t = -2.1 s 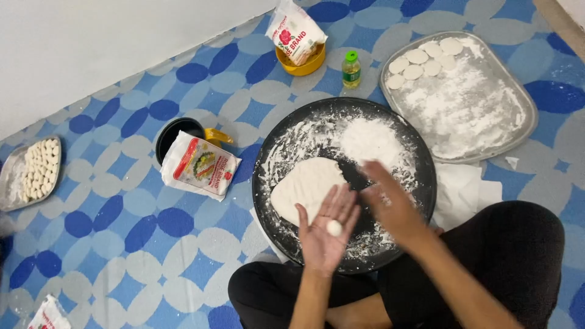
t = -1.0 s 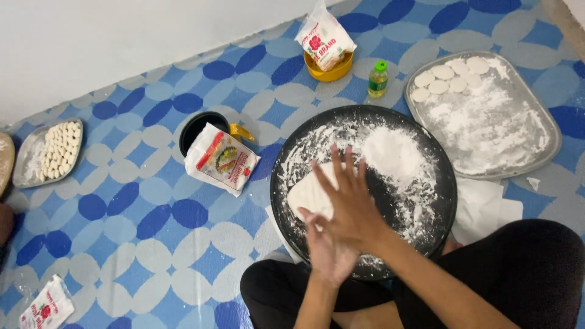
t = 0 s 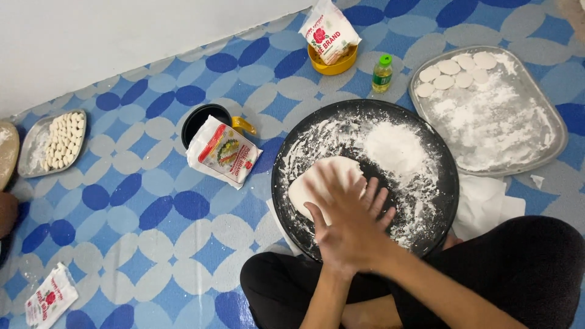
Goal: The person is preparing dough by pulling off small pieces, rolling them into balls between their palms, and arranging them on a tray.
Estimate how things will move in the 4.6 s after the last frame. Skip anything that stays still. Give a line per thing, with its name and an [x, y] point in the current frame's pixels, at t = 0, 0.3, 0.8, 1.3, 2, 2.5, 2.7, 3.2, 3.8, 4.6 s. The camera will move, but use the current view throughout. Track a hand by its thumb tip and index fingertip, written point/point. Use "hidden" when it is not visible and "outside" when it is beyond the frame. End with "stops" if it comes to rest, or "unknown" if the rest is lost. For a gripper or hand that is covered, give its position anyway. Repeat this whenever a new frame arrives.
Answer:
small white dough piece: hidden [341, 240] [335, 239] [329, 238] [326, 227] [324, 218] [318, 226] [335, 227] hidden hidden
left hand: [304, 203]/[362, 180] [296, 205]/[347, 174] [287, 226]/[324, 189] [273, 230]/[292, 173] [297, 260]/[291, 172] [276, 223]/[282, 164] [258, 212]/[298, 166] [272, 229]/[292, 165] [279, 210]/[311, 182] [283, 223]/[301, 171]
right hand: [326, 225]/[313, 172] [325, 217]/[300, 171] [287, 225]/[299, 173] [357, 178]/[330, 142] [354, 178]/[326, 140] [365, 158]/[337, 123] [314, 174]/[317, 124] [368, 180]/[339, 136] [279, 202]/[294, 149] [340, 156]/[336, 130]

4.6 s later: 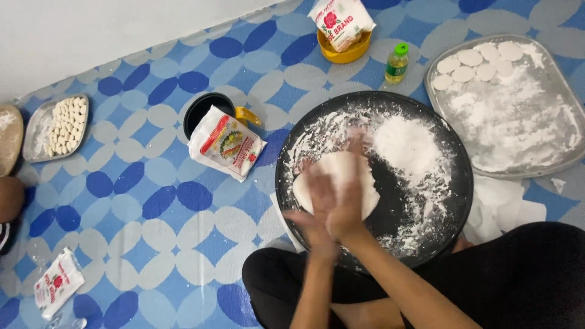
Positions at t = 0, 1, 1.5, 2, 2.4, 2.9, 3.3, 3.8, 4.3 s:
small white dough piece: hidden [321, 224] hidden hidden hidden [317, 208] [317, 206] [318, 215] [322, 212]
left hand: [286, 220]/[306, 165] [268, 214]/[287, 161] [267, 210]/[286, 157] [271, 200]/[298, 156] [256, 198]/[294, 151] [279, 195]/[316, 148] [293, 192]/[318, 156] [281, 193]/[299, 161] [303, 199]/[317, 181]
right hand: [346, 154]/[343, 123] [341, 171]/[327, 135] [307, 183]/[309, 144] [307, 170]/[331, 121] [304, 187]/[302, 142] [339, 200]/[324, 186] [341, 199]/[322, 194] [322, 204]/[318, 205] [326, 212]/[323, 206]

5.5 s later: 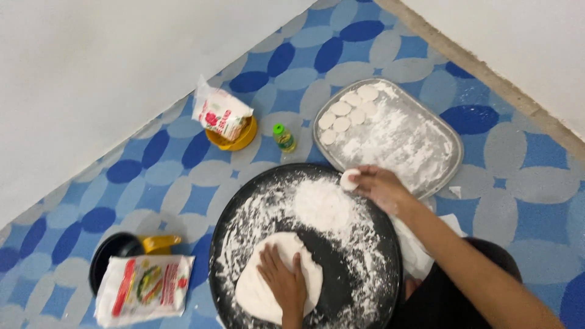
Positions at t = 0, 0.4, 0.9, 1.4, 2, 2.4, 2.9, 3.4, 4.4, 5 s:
small white dough piece: [349, 180] [390, 117] [382, 108] [383, 108] stops
left hand: [298, 255]/[274, 247] [303, 259]/[272, 249] [303, 261]/[272, 251] [302, 261]/[273, 251] [303, 261]/[273, 248] [305, 260]/[275, 248] [305, 259]/[275, 247] [306, 259]/[274, 248] [311, 283]/[268, 266] [350, 304]/[311, 264]
right hand: [352, 179]/[351, 171] [392, 114]/[387, 109] [383, 103]/[383, 99] [394, 99]/[388, 90] [377, 115]/[371, 110] [358, 120]/[358, 117] [343, 131]/[344, 120] [343, 131]/[349, 121] [302, 250]/[295, 230] [325, 269]/[314, 247]

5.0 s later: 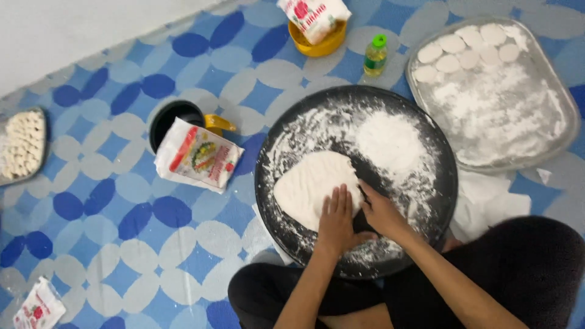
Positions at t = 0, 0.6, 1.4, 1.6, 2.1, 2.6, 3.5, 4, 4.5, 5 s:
large white dough lump: [316, 189] [317, 190] [323, 195] [324, 196] [326, 195] [328, 201] [333, 199] [337, 206] [333, 210] [329, 209]
left hand: [374, 240]/[349, 193] [371, 235]/[354, 194] [308, 195]/[279, 180] [307, 196]/[284, 184] [321, 204]/[308, 189] [323, 187]/[298, 173] [315, 167]/[320, 173] [331, 202]/[327, 167] [332, 222]/[331, 181] [345, 185]/[324, 166]
right hand: [365, 202]/[361, 179] [375, 205]/[368, 177] [327, 173]/[328, 153] [327, 175]/[328, 153] [326, 179]/[326, 157] [319, 180]/[316, 164] [344, 196]/[318, 182] [339, 197]/[336, 177] [342, 221]/[339, 192] [338, 246]/[332, 218]

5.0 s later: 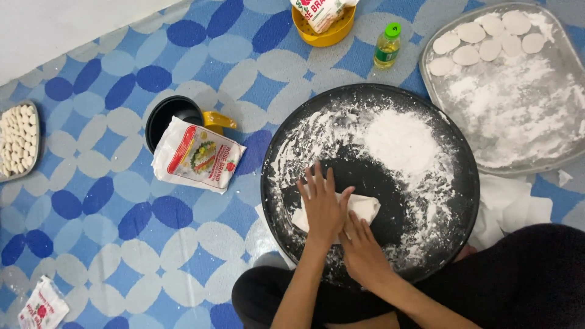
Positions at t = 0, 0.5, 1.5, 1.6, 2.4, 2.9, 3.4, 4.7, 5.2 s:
left hand: [352, 189]/[328, 168] [324, 189]/[310, 169] [371, 217]/[316, 189] [372, 223]/[318, 188] [351, 230]/[318, 179] [344, 233]/[314, 183] [340, 226]/[322, 201] [335, 197]/[338, 212] [319, 199]/[327, 190]
right hand: [347, 251]/[339, 223] [333, 199]/[337, 173] [346, 191]/[324, 180] [340, 185]/[326, 179] [333, 194]/[324, 182] [320, 214]/[321, 194] [334, 225]/[321, 211] [346, 186]/[331, 188] [329, 200]/[335, 207]

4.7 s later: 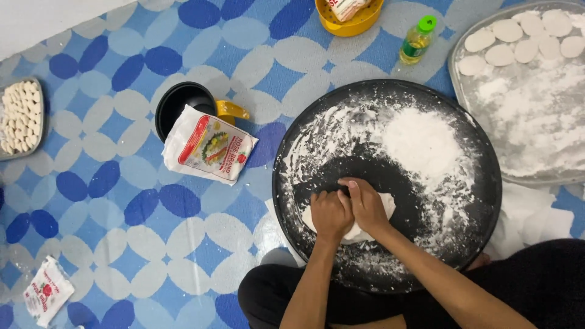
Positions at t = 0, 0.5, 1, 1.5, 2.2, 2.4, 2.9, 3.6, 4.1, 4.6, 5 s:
large white dough lump: [349, 216] [351, 211] [344, 207] [344, 206] [349, 206] [348, 211] [347, 207] [346, 209] [358, 196] stops
left hand: [343, 192]/[345, 207] [328, 195]/[335, 186] [357, 187]/[323, 164] [322, 170]/[302, 156] [345, 244]/[342, 182] [342, 244]/[342, 189] [331, 232]/[333, 174] [318, 220]/[323, 198] [362, 221]/[353, 169] [360, 212]/[352, 170] [377, 225]/[358, 165]
right hand: [355, 183]/[339, 183] [336, 195]/[342, 202] [393, 159]/[381, 148] [332, 190]/[335, 158] [359, 235]/[347, 184] [358, 234]/[348, 193] [363, 227]/[354, 177] [370, 219]/[357, 193] [368, 213]/[358, 182] [373, 211]/[356, 163] [367, 219]/[353, 162]

